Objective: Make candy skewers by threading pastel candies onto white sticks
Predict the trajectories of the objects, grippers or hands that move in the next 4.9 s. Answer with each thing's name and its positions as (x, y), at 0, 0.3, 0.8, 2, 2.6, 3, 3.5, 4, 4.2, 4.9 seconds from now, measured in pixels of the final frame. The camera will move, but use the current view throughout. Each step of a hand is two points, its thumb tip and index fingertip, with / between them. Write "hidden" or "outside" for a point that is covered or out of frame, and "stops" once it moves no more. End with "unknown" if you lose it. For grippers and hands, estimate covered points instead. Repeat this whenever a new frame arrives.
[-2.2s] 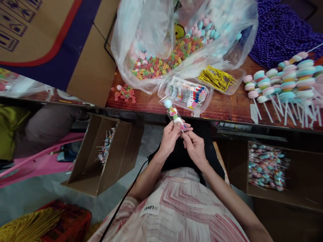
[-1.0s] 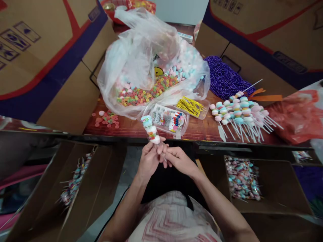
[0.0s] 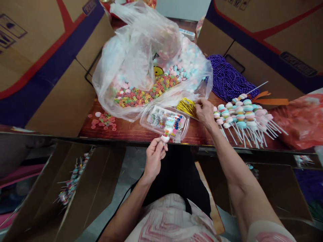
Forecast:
pastel candy skewer in clear wrapper: (168, 130) (167, 131) (174, 137) (184, 147) (188, 146) (207, 164) (221, 176) hidden hidden hidden
gold twist tie: (196, 103) (190, 118) (172, 149) (177, 156) (186, 158) (205, 171) hidden hidden hidden hidden
clear printed candy wrapper: hidden hidden hidden hidden hidden hidden hidden hidden (168, 119) (171, 134)
left hand: (165, 141)/(164, 143) (165, 141)/(161, 142) (173, 152)/(167, 149) (180, 158)/(176, 154) (190, 159)/(187, 155) (208, 172)/(203, 179) (228, 192)/(224, 192) (171, 129)/(168, 123) (169, 126)/(168, 127) (173, 135)/(175, 133)
right hand: (198, 104)/(195, 105) (189, 119)/(191, 117) (175, 148)/(175, 150) (179, 157)/(178, 158) (189, 160)/(184, 162) (211, 175)/(207, 178) (225, 193)/(222, 195) (216, 168)/(213, 166) (202, 160)/(199, 160) (182, 135)/(183, 141)

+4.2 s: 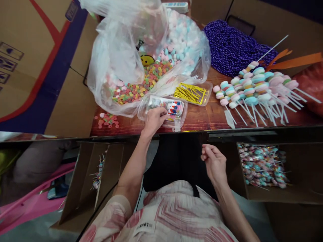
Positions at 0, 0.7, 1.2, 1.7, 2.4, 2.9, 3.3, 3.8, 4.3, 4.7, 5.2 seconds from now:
clear printed candy wrapper: (166, 109) (166, 122) (173, 133) (182, 130) (177, 120) (166, 121) (165, 124) (166, 128) (166, 129) (165, 129) (168, 131)
pastel candy skewer on white stick: hidden hidden hidden hidden (235, 101) (214, 111) (198, 133) (190, 140) (188, 140) (185, 139) (182, 141)
left hand: (168, 116)/(167, 117) (167, 124)/(169, 121) (177, 130)/(174, 131) (178, 126)/(174, 124) (170, 114)/(167, 116) (160, 113)/(159, 117) (160, 117)/(159, 119) (164, 123)/(163, 123) (163, 124)/(162, 125) (165, 127)/(165, 126) (171, 132)/(171, 127)
right hand: (205, 147)/(203, 146) (178, 123)/(180, 128) (189, 134)/(188, 143) (198, 129)/(202, 143) (238, 108)/(235, 106) (222, 125)/(220, 126) (213, 145)/(209, 147) (205, 149)/(203, 152) (201, 150)/(200, 154) (199, 148)/(197, 152) (193, 152)/(193, 157)

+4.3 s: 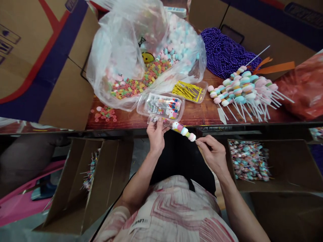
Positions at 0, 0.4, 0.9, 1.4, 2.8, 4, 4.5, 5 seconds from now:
clear printed candy wrapper: (166, 122) (165, 122) (167, 123) (166, 122) (167, 123) (161, 124) stops
pastel candy skewer on white stick: (185, 132) (183, 132) (180, 134) (178, 133) (174, 132) (173, 133) (173, 132) (169, 133)
left hand: (163, 117)/(162, 119) (165, 119)/(164, 119) (170, 123)/(170, 121) (168, 123)/(168, 121) (173, 128)/(174, 127) (167, 125)/(169, 126) (169, 126)/(172, 128) (166, 126)/(168, 125)
right hand: (198, 141)/(196, 145) (195, 140)/(193, 144) (190, 144)/(189, 148) (187, 142)/(187, 147) (181, 141)/(181, 145) (175, 141)/(182, 133) (176, 136)/(175, 133) (173, 140)/(170, 132)

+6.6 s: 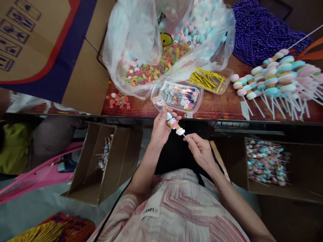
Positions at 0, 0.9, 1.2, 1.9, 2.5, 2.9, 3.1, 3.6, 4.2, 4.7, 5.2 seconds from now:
pastel candy skewer on white stick: (176, 125) (179, 131) (177, 129) (175, 128) (175, 126) (174, 123) (175, 121) (177, 121) (175, 123) (176, 125) (179, 122)
left hand: (166, 106)/(171, 110) (161, 106)/(168, 114) (162, 107)/(170, 116) (164, 111)/(170, 117) (169, 114)/(173, 118) (170, 113)/(176, 117) (173, 115)/(178, 119) (177, 117)/(182, 120) (171, 111)/(172, 115) (170, 112)/(173, 118) (172, 121)/(170, 121)
right hand: (187, 138)/(184, 142) (195, 139)/(191, 146) (191, 138)/(188, 145) (186, 142)/(184, 146) (183, 140)/(180, 142) (183, 136)/(181, 142) (182, 134)/(180, 141) (182, 134)/(179, 139) (184, 137)/(183, 140) (188, 138)/(185, 143) (189, 137)/(186, 141)

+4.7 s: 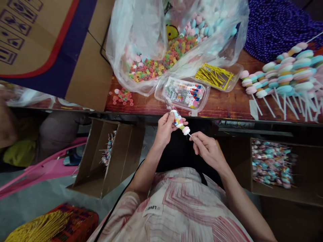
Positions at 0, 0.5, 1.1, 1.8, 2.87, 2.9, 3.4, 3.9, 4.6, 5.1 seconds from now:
clear printed candy wrapper: (174, 114) (177, 112) (178, 110) (179, 110) (172, 114) (172, 114) (174, 114) (173, 114) stops
left hand: (175, 109)/(178, 116) (176, 120)/(175, 119) (178, 122)/(182, 121) (179, 121)/(182, 119) (177, 129)/(178, 132) (178, 130)/(178, 132) (178, 126)/(177, 125) (174, 126)/(177, 124) (172, 125)/(176, 127) (179, 134)/(180, 135)
right hand: (193, 137)/(190, 142) (194, 136)/(191, 140) (193, 137)/(191, 141) (193, 137)/(191, 141) (188, 139)/(187, 144) (188, 139)/(187, 144) (189, 138)/(186, 141) (188, 138)/(185, 140) (185, 138)/(183, 140) (185, 136)/(182, 138)

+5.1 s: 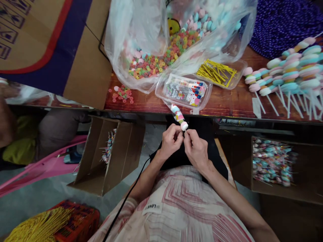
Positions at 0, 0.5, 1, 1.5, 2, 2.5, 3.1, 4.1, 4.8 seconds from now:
clear printed candy wrapper: (174, 110) (170, 110) (171, 110) (169, 110) (158, 113) (162, 112) (165, 111) (163, 116) (165, 114)
pastel candy skewer on white stick: (180, 118) (177, 120) (176, 120) (175, 120) (169, 124) (173, 124) (174, 122) (170, 124) (167, 117)
left hand: (180, 132)/(181, 134) (176, 123)/(174, 122) (178, 123)/(177, 118) (171, 121)/(174, 120) (160, 110)/(166, 113) (168, 113)/(173, 117) (169, 114)/(176, 117) (168, 111)/(171, 116) (174, 118)/(174, 115)
right hand: (186, 134)/(183, 137) (184, 136)/(182, 139) (184, 136)/(181, 139) (183, 135)/(181, 138) (180, 139)/(178, 141) (182, 135)/(180, 140) (180, 131)/(179, 137) (178, 135)/(178, 141) (184, 137)/(181, 142)

